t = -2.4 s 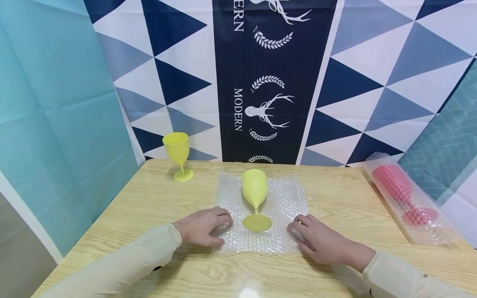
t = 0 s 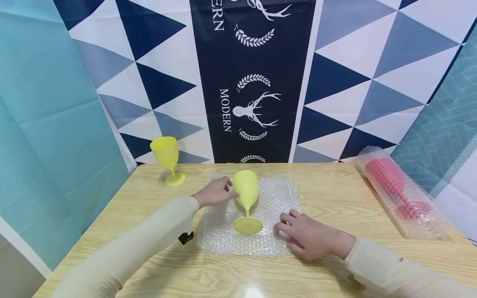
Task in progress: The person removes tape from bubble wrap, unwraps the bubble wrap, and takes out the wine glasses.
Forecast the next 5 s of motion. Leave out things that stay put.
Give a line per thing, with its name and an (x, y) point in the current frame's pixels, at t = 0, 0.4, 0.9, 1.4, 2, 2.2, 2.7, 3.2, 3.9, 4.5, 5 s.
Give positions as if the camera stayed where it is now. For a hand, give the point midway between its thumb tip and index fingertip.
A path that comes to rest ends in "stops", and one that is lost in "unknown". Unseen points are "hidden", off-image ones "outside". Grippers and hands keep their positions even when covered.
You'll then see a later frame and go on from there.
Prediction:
yellow plastic wine glass: (246, 194) (246, 194) (246, 194) (246, 194) (246, 194) (246, 194) (244, 193) (243, 191) (240, 196) (241, 203) (241, 211)
left hand: (243, 191) (244, 180) (245, 174) (248, 175) (254, 177) (255, 177) (255, 175) (254, 170) (252, 173) (248, 177) (248, 188)

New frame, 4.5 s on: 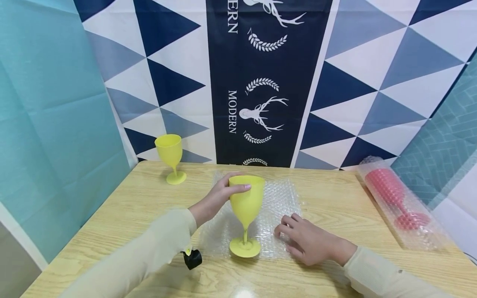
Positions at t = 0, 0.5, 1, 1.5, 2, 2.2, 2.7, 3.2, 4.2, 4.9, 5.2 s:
yellow plastic wine glass: (246, 204) (247, 213) (245, 223) (234, 215) (213, 176) (209, 164) (204, 153) (202, 157) stops
left hand: (254, 179) (255, 190) (256, 203) (245, 194) (221, 157) (218, 147) (212, 138) (210, 142) (206, 142) (206, 167) (209, 180)

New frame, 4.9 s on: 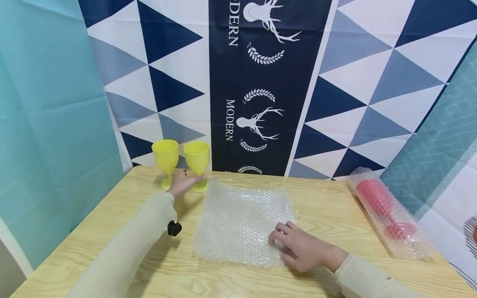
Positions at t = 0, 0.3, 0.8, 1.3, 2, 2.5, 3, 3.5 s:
left hand: (202, 172) (206, 185) (228, 199) (253, 221) (258, 239) (243, 241) (235, 243) (234, 244)

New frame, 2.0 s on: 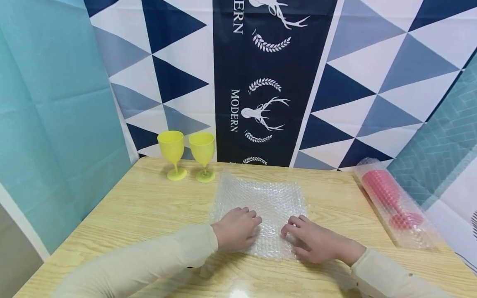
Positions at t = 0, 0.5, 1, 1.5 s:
left hand: (263, 230) (249, 232) (241, 233) (240, 234)

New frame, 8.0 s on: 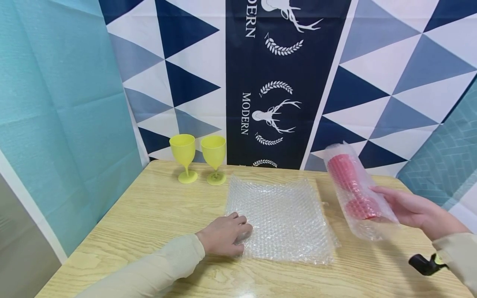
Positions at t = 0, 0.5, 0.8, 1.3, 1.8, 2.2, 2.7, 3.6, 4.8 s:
left hand: (253, 240) (251, 240) (252, 240) (253, 240) (254, 238) (261, 228) (276, 210) (278, 208) (279, 207)

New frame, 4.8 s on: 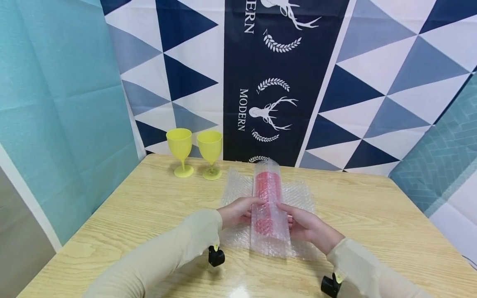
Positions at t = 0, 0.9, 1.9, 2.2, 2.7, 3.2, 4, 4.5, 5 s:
right hand: (282, 207) (287, 175) (272, 178) (277, 176) (278, 175) (279, 175) (280, 169) (290, 169) (303, 177)

